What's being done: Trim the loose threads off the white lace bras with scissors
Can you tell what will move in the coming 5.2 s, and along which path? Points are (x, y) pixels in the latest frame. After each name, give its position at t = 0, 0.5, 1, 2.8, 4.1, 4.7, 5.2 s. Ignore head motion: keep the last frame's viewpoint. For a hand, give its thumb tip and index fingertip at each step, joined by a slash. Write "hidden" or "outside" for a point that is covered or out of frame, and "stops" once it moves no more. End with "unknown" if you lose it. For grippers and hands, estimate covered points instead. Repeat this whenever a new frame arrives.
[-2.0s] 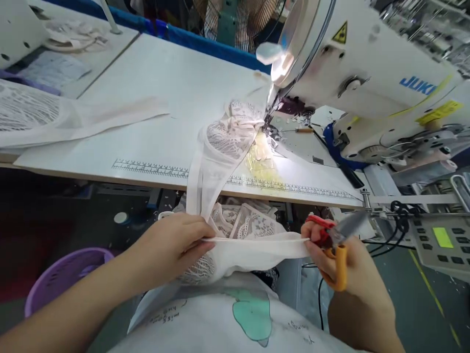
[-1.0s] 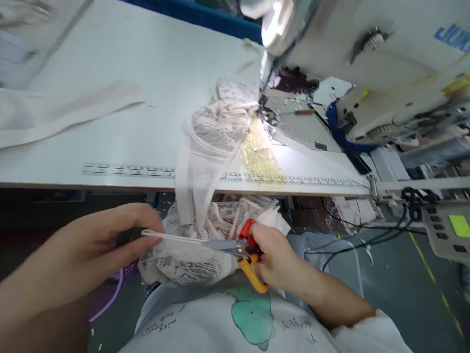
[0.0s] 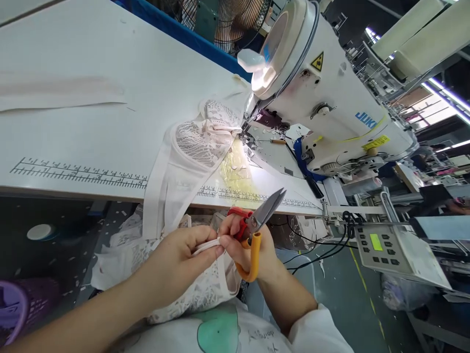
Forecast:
red and orange handled scissors: (251, 227) (243, 263) (241, 266) (300, 243) (207, 238) (43, 346) (160, 226)
white lace bra: (192, 284) (192, 283) (191, 284) hidden (87, 311) hidden hidden
white lace bra: (209, 222) (209, 222) (209, 222) (209, 222) (209, 222) (209, 222) (188, 283)
left hand: (224, 245)/(210, 260) (220, 248)/(200, 262) (221, 247)/(204, 260) unknown
right hand: (220, 244)/(235, 238) (244, 296)/(242, 271) (235, 295)/(243, 270) (284, 240)/(294, 243) (201, 250)/(195, 229) outside (186, 236)/(194, 229)

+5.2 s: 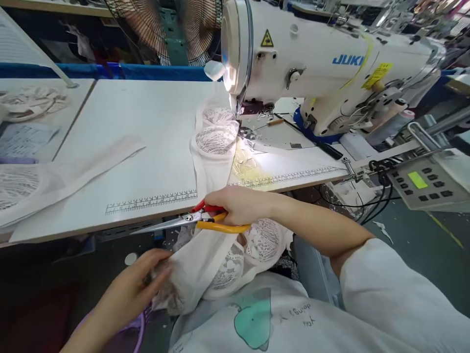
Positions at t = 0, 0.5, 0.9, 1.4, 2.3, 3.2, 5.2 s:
red and orange handled scissors: (195, 219) (188, 210) (185, 208) (187, 212) (223, 248) (250, 231) hidden
white lace bra: (231, 257) (226, 252) (231, 247) (234, 246) (205, 256) (227, 253) (238, 271)
left hand: (175, 274)/(175, 264) (188, 241)/(180, 237) (193, 230)/(184, 232) (197, 225)/(192, 221) (189, 229)/(184, 239) (219, 249)/(220, 240) (227, 237)/(218, 228)
right hand: (216, 222)/(219, 215) (203, 219)/(207, 210) (198, 218)/(203, 207) (198, 222)/(205, 209) (213, 278)/(235, 259) (243, 242)/(247, 231) unknown

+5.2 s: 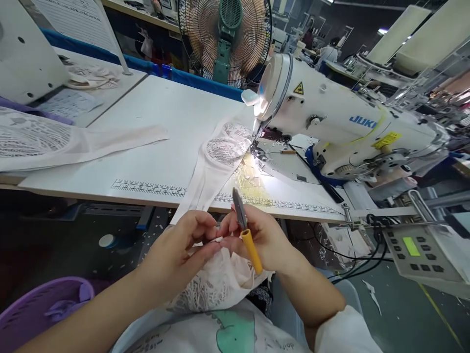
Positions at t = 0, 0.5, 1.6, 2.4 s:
red and orange handled scissors: hidden (236, 214) (222, 264) (198, 269)
white lace bra: (219, 279) (211, 276) (179, 262) (184, 247)
left hand: (217, 243)/(212, 231) (210, 241)/(209, 246) (168, 231)/(159, 228) (189, 223)/(176, 226)

